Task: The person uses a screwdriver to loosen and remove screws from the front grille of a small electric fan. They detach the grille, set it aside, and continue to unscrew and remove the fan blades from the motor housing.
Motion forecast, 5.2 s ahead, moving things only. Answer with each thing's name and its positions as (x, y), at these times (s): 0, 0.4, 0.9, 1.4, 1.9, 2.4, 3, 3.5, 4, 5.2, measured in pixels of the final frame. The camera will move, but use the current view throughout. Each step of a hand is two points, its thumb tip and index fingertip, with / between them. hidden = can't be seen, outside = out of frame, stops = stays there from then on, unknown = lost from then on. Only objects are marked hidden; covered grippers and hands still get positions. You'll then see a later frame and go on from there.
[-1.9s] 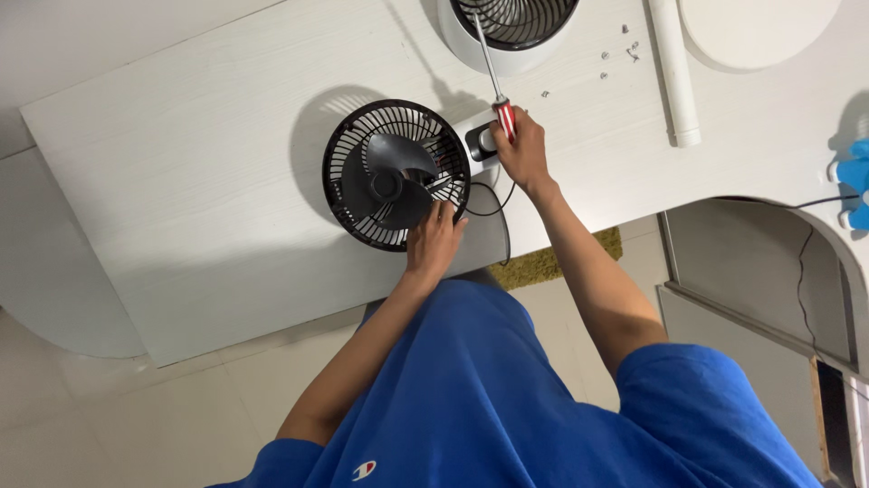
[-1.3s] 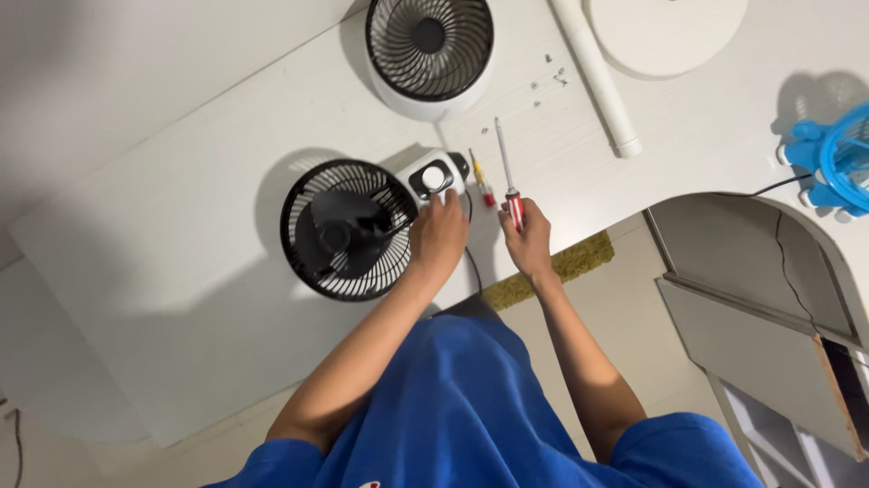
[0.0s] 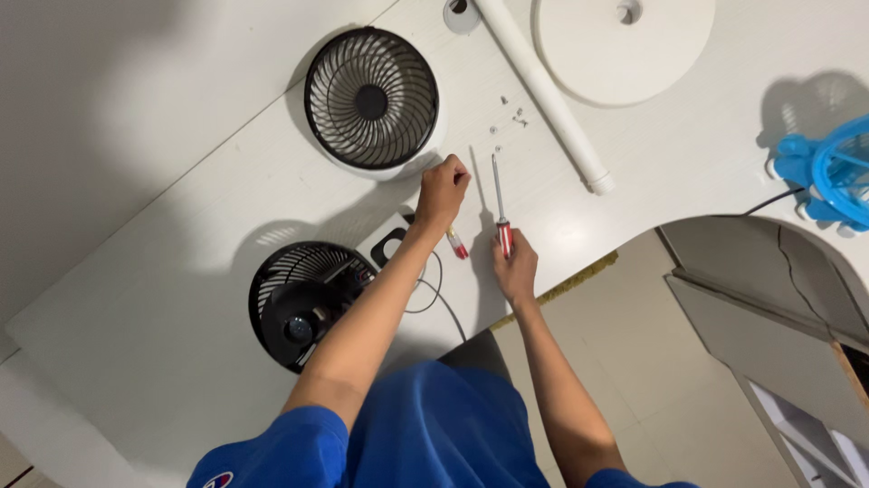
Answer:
small fan with black cage, blades and white motor housing: (320, 301) (320, 301) (320, 301) (320, 301) (320, 301) (320, 301) (320, 301) (320, 301) (320, 301) (309, 337)
screwdriver with red and white handle: (502, 222) (491, 264) (436, 364) (375, 426) (349, 441) (349, 442) (341, 451) (321, 438) (311, 410) (312, 403)
small metal screw: (466, 174) (455, 235) (385, 301) (311, 372) (285, 393) (283, 397) (286, 397) (321, 350) hidden hidden
left hand: (469, 175)/(463, 176) (455, 236)/(454, 235) (383, 305)/(382, 306) (304, 374)/(308, 371) (281, 390)/(286, 390) (278, 394)/(284, 395) (284, 394)/(286, 395) (317, 348)/(318, 348) (340, 324)/(337, 319) (305, 357)/(306, 345)
right hand: (495, 237)/(500, 241) (482, 285)/(487, 287) (430, 386)/(435, 378) (376, 449)/(383, 441) (348, 462)/(361, 458) (345, 462)/(362, 462) (345, 471)/(352, 465) (321, 469)/(335, 459) (312, 435)/(322, 418) (311, 423)/(322, 409)

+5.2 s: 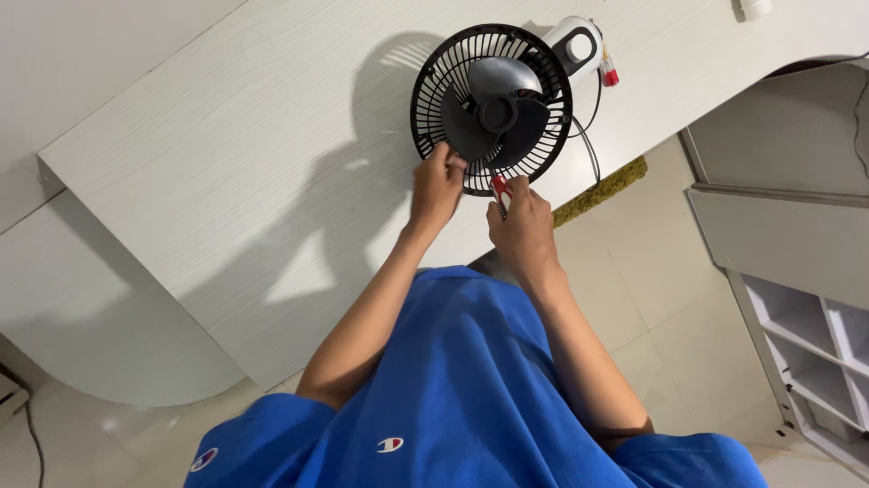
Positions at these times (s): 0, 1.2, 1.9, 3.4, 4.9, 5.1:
small fan with black cage, blades and white motor housing: (494, 108) (496, 114) (495, 108) (474, 115) stops
screwdriver with red and white handle: (497, 180) (510, 161) (505, 145) (490, 151) (478, 155) (479, 155)
left hand: (455, 163)/(457, 150) (448, 145)/(398, 118) (453, 161)/(419, 128) (463, 142)/(470, 109) stops
right hand: (492, 205)/(508, 186) (507, 174)/(526, 153) (512, 153)/(529, 122) (491, 159)/(516, 134) (494, 170)/(490, 142) (477, 167)/(500, 139)

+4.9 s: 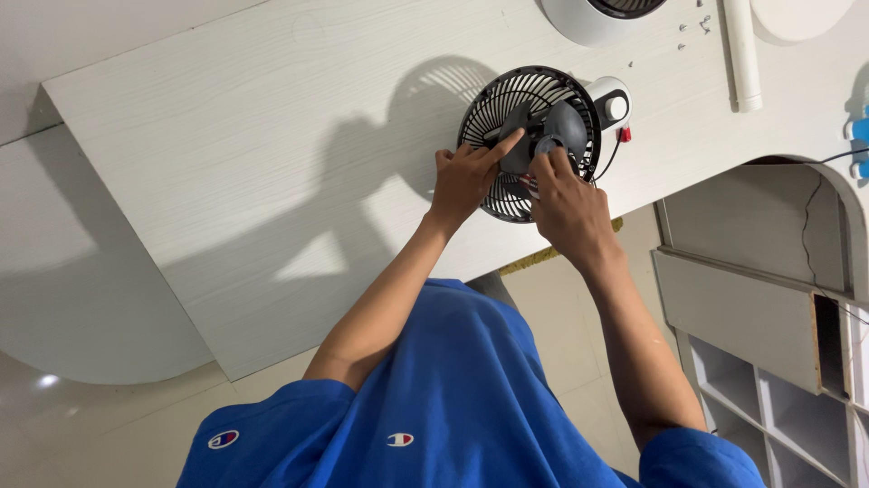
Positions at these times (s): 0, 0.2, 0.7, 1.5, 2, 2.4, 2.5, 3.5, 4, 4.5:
right hand: (540, 196)/(543, 169) (522, 189)/(551, 169) (525, 191)/(552, 170) (527, 193)/(559, 177) (528, 195)/(554, 186) (546, 197)/(561, 169) (543, 193)/(557, 173) (527, 184)/(555, 194) (526, 193)/(550, 174) (543, 197)/(550, 162)

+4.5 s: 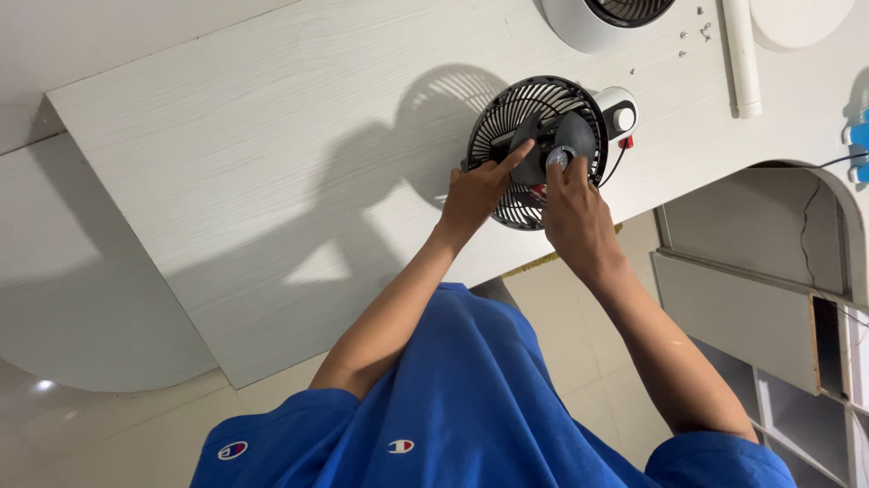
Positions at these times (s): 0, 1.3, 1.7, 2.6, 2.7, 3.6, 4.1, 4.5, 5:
right hand: (554, 205)/(561, 171) (549, 194)/(554, 179) (535, 199)/(559, 173) (540, 198)/(563, 192) (534, 195)/(564, 184) (533, 204)/(556, 196) (533, 194)/(550, 193) (536, 202)/(549, 194) (546, 201)/(549, 191)

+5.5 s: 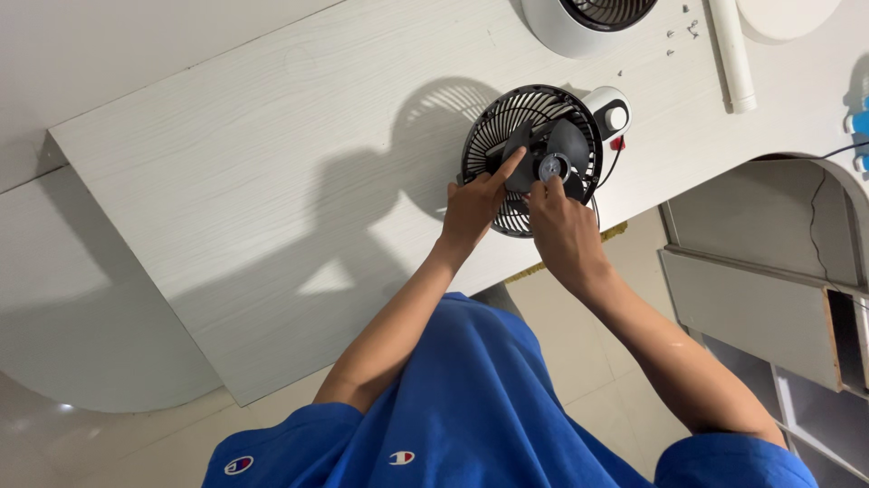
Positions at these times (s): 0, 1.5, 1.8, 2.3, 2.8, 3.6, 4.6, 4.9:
small fan with black cage, blades and white motor housing: (534, 157) (533, 159) (533, 159) (534, 158) (532, 151) (488, 156) stops
screwdriver with red and white handle: (528, 198) (529, 202) (531, 204) (532, 202) (567, 247) (594, 270) (649, 147) (648, 139)
small metal screw: (619, 73) (619, 73) (619, 73) (619, 73) (619, 73) (619, 73) (580, 60) (574, 66)
left hand: (503, 184)/(519, 149) (503, 186)/(521, 155) (502, 187)/(521, 155) (501, 187)/(521, 156) (495, 192)/(501, 160) (597, 187)/(584, 196) (583, 83)/(574, 79) (572, 88)/(568, 86)
right hand: (527, 206)/(544, 200) (540, 210)/(548, 204) (530, 213)/(554, 204) (524, 214)/(553, 208) (592, 267)/(608, 264) (603, 289)/(590, 301) (655, 159)/(645, 176) (653, 151)/(642, 168)

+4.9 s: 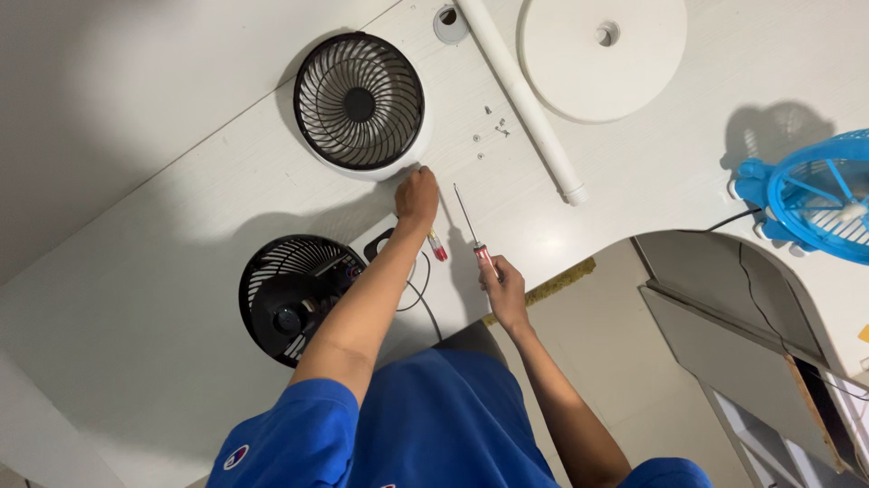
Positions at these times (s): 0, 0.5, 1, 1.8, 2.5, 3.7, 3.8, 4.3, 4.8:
screwdriver with red and white handle: (479, 245) (471, 252) (380, 332) (339, 286) (328, 270) (356, 414) (357, 413) (360, 413) (355, 405)
small metal screw: (421, 167) hidden hidden hidden hidden (307, 352) (306, 352) (308, 358) (320, 343)
left hand: (428, 185)/(425, 182) (433, 193)/(437, 188) (319, 263)/(327, 265) (257, 307)/(266, 299) (260, 311)/(262, 304) (300, 350)/(307, 344) (301, 352)/(308, 346) (302, 354)/(309, 351) (313, 337)/(324, 335)
right hand: (482, 260)/(480, 274) (476, 267)/(472, 281) (360, 361)/(376, 338) (360, 307)/(343, 283) (347, 289)/(338, 279) (363, 436)/(371, 422) (364, 437)/(373, 425) (368, 436)/(377, 426) (359, 430)/(371, 420)

